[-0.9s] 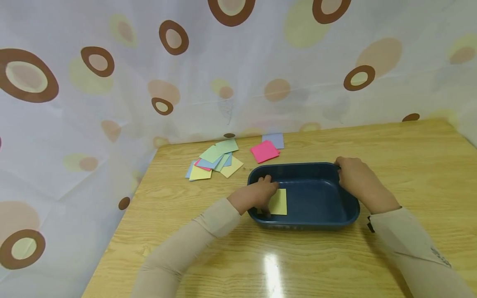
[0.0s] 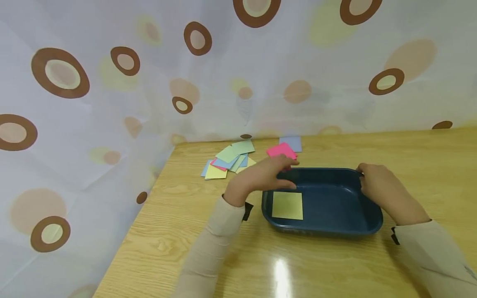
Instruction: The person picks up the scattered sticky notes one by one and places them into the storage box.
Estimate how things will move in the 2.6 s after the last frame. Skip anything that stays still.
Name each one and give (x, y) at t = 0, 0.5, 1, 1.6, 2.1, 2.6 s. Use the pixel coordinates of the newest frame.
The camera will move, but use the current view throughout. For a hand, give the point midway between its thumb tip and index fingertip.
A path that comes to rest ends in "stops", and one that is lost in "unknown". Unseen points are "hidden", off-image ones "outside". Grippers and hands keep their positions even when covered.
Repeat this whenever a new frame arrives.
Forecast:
left hand: (297, 172) (252, 141) (250, 148) stops

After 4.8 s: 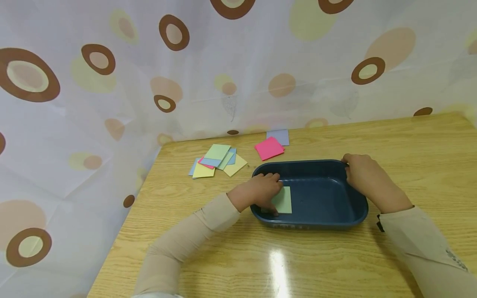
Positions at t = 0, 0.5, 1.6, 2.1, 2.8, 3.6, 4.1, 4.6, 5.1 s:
left hand: (283, 199) (284, 198) (284, 198) (275, 169) (220, 143) (223, 152) (224, 155) (226, 157) (229, 152)

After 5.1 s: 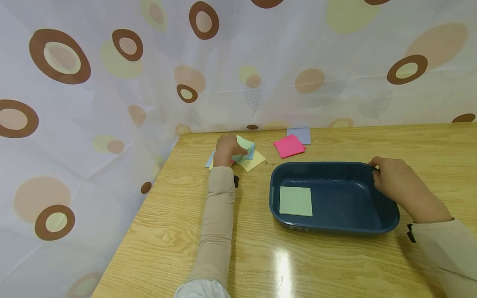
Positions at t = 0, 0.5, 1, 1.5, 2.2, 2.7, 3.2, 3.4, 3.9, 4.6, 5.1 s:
light green sticky note pad: (243, 145) (279, 142) (306, 184) (300, 197) (301, 200) (303, 203) (303, 203) (303, 204) (304, 206) (296, 200) (296, 200)
left hand: (247, 147) (281, 149) (305, 184) (301, 195) (301, 198) (308, 202) (312, 203) (314, 206) (312, 207) (302, 174) unknown

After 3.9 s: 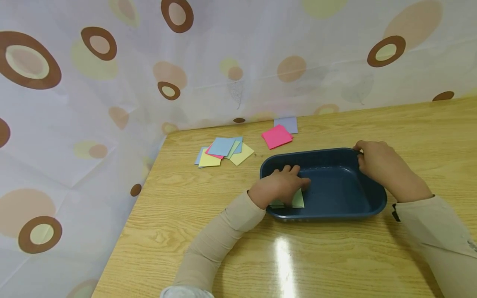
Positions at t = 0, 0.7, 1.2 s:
light green sticky note pad: (294, 196) (286, 191) (286, 191)
left hand: (301, 197) (288, 165) unknown

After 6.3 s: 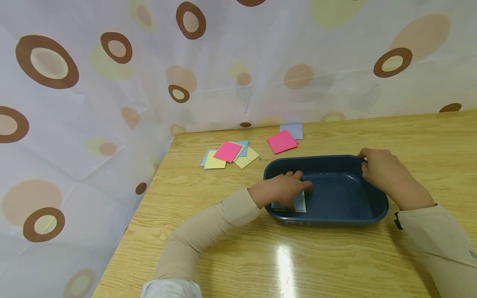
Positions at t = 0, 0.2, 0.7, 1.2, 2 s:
left hand: (306, 200) (305, 200) (308, 195) (293, 150) unknown

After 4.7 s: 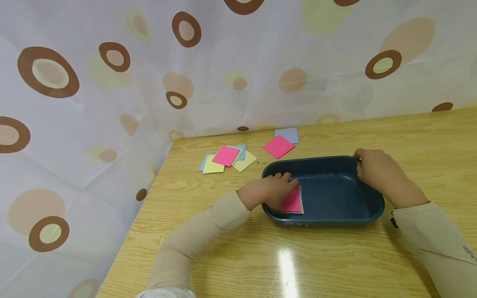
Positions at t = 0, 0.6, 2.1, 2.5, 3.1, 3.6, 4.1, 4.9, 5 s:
left hand: (297, 198) (303, 203) (305, 203) (305, 203) (302, 175) (280, 140) (285, 155) (281, 149) (281, 149)

